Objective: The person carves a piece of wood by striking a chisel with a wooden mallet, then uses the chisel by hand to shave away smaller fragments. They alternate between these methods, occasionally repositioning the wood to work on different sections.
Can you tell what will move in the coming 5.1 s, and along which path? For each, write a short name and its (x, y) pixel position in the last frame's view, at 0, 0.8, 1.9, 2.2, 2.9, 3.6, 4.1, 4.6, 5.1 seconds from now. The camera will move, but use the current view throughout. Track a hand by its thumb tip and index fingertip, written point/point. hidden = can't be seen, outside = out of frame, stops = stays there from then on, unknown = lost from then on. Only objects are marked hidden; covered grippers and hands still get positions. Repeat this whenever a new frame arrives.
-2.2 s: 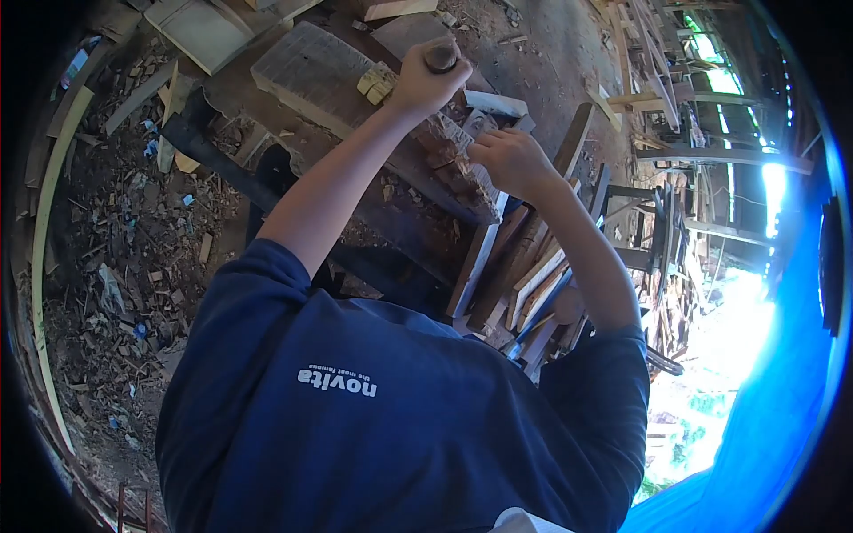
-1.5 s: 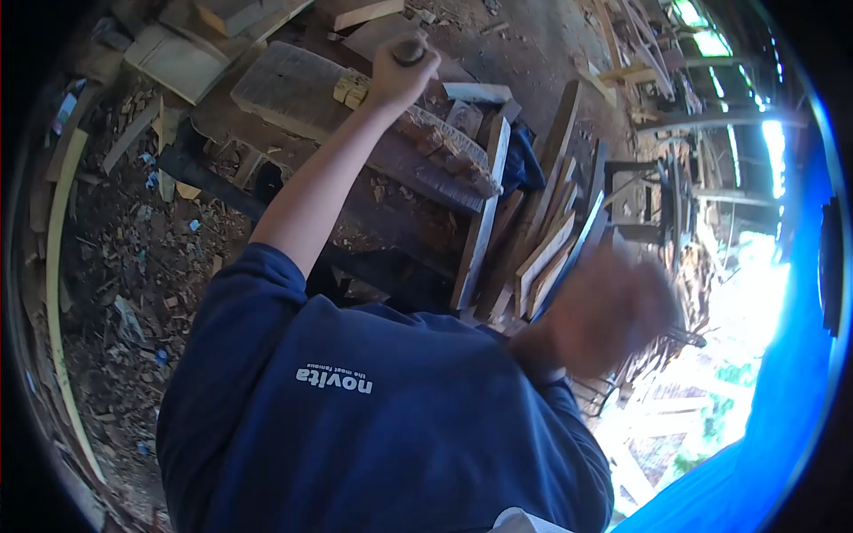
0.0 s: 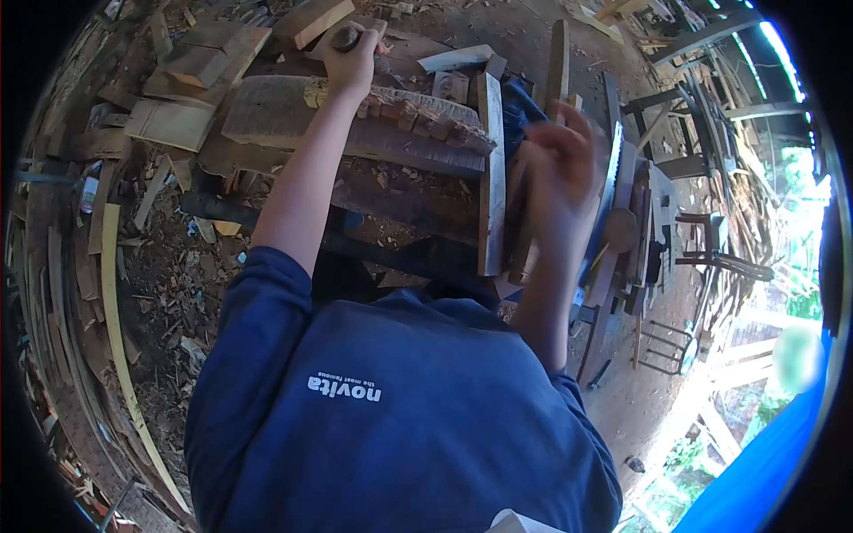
wooden-handled chisel: (348, 40) (411, 27) (522, 41) (544, 41) (536, 39) (533, 49) (512, 41) (518, 51) (534, 39)
curved wooden plank mallet: (490, 173) (490, 173) (490, 173) (490, 173) (561, 131) (779, 134) (755, 128) (761, 149) (736, 171)
left hand: (374, 30)/(370, 40) outside/(408, 6) (537, 23)/(522, 30) (568, 58)/(556, 61) (560, 58)/(550, 61) (553, 71)/(536, 74) (539, 63)/(527, 69) (539, 69)/(527, 76) (555, 57)/(545, 65)
right hand: (530, 167)/(541, 131) (460, 138)/(470, 128) (453, 167)/(474, 139) (480, 190)/(511, 152) (569, 176)/(567, 156) unknown

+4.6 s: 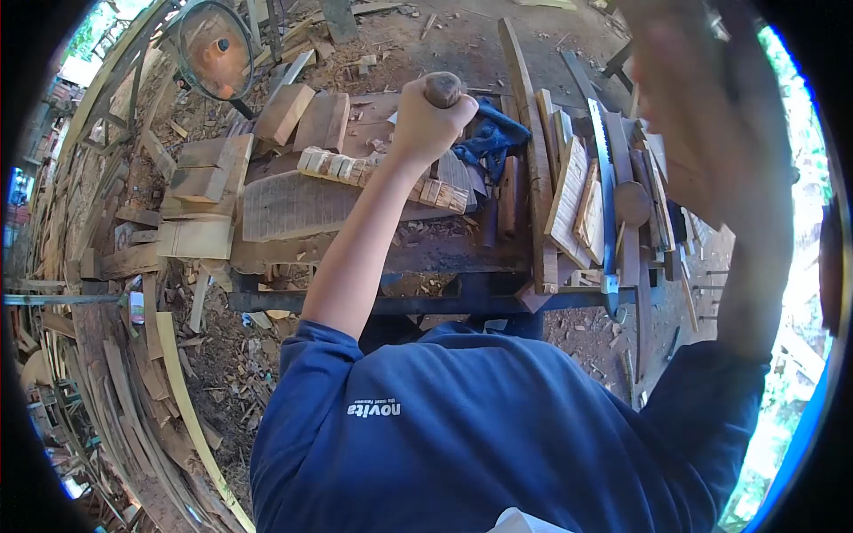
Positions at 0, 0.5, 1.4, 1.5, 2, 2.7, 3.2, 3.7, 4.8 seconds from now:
wooden-handled chisel: (441, 95) (448, 79) (456, 82) (447, 82) (450, 90) (453, 107) (391, 190) (402, 149) (447, 118)
curved wooden plank mallet: (686, 73) (684, 109) (593, 65) (699, 76) (672, 69) (477, 83) (610, 141) (648, 166) (597, 146)
left hand: (468, 101)/(458, 114) (475, 84)/(467, 97) (484, 90)/(481, 100) (478, 92)/(476, 100) (480, 98)/(470, 111) (487, 113)/(481, 119) (425, 172)/(416, 186) (423, 125)/(410, 141) (482, 119)/(469, 136)
right hand: (643, 48)/(645, 8) (689, 125)/(688, 95) (587, 98)/(596, 65) (645, 61)/(641, 39) (599, 108)/(592, 79) (550, 128)/(548, 82) (615, 201)/(619, 154) (654, 213)/(652, 189) (611, 208)/(615, 183)

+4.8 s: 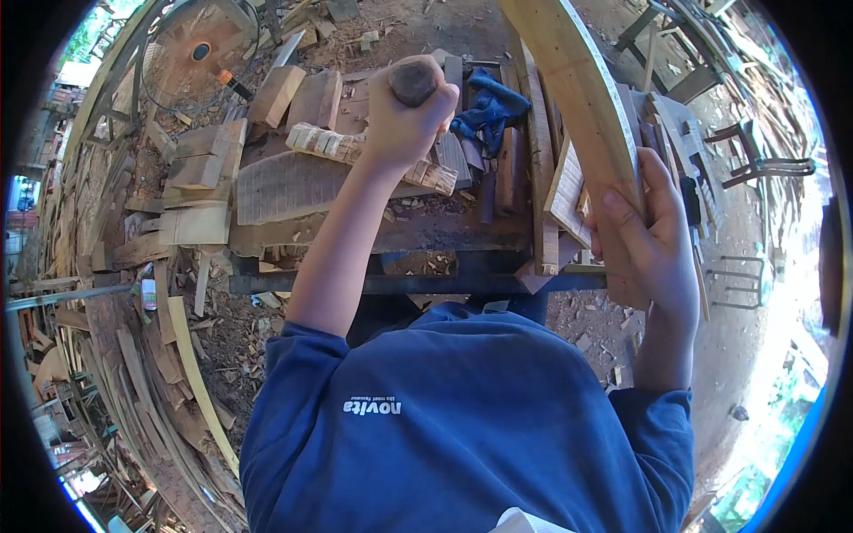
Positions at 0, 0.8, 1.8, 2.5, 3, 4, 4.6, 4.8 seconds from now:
wooden-handled chisel: (413, 88) (442, 80) (430, 81) (411, 169) (392, 120) (421, 78) (442, 65) (452, 82)
curved wooden plank mallet: (593, 113) (479, 49) (739, 59) (713, 113) (731, 128) (701, 112) (630, 69) (484, 63)
left hand: (454, 87)/(439, 106) (477, 89)/(463, 104) (461, 89)/(448, 102) (456, 172)/(441, 181) (430, 94)/(418, 117) (456, 77)/(447, 93) (469, 69)/(460, 83) (487, 86)/(480, 94)
right hand: (606, 185)/(613, 156) (553, 127)/(561, 99) (727, 81)/(706, 80) (706, 157)/(696, 119) (721, 183)/(711, 133) (699, 176)/(701, 138) (605, 117)/(623, 72) (556, 154)/(562, 89)

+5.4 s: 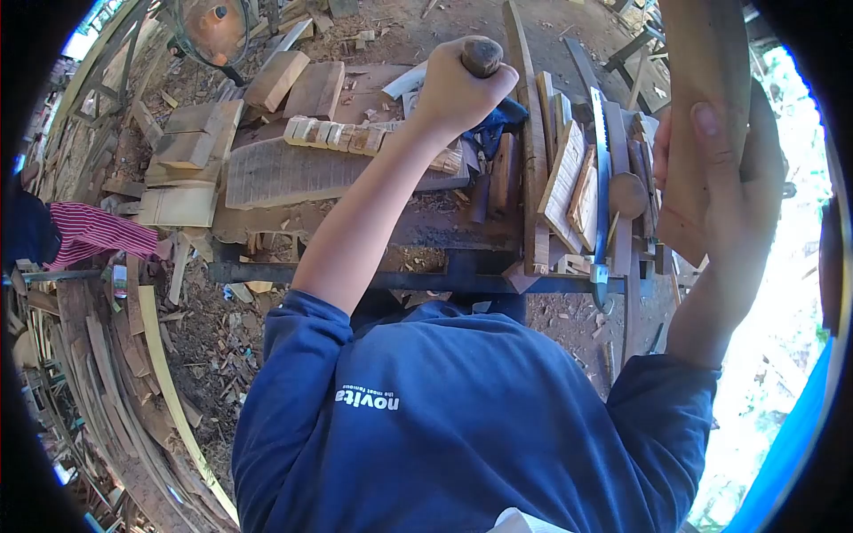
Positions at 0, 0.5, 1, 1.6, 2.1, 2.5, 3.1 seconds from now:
wooden-handled chisel: (480, 61) (488, 61) (495, 60) (495, 72) (503, 83) (501, 79) (487, 69)
curved wooden plank mallet: (706, 73) (707, 101) (610, 85) (693, 113) (679, 126) (676, 123) (660, 122)
left hand: (507, 71)/(492, 82) (516, 73)/(501, 84) (527, 78)/(514, 88) (523, 87)/(509, 97) (526, 88)/(514, 106) (529, 93)/(515, 101) (515, 82)/(496, 96)
right hand: (705, 98)/(690, 77) (706, 129)/(693, 102) (602, 122)/(608, 113) (687, 131)/(687, 84) (676, 149)/(681, 103) (676, 149)/(684, 103) (657, 157)/(666, 115)

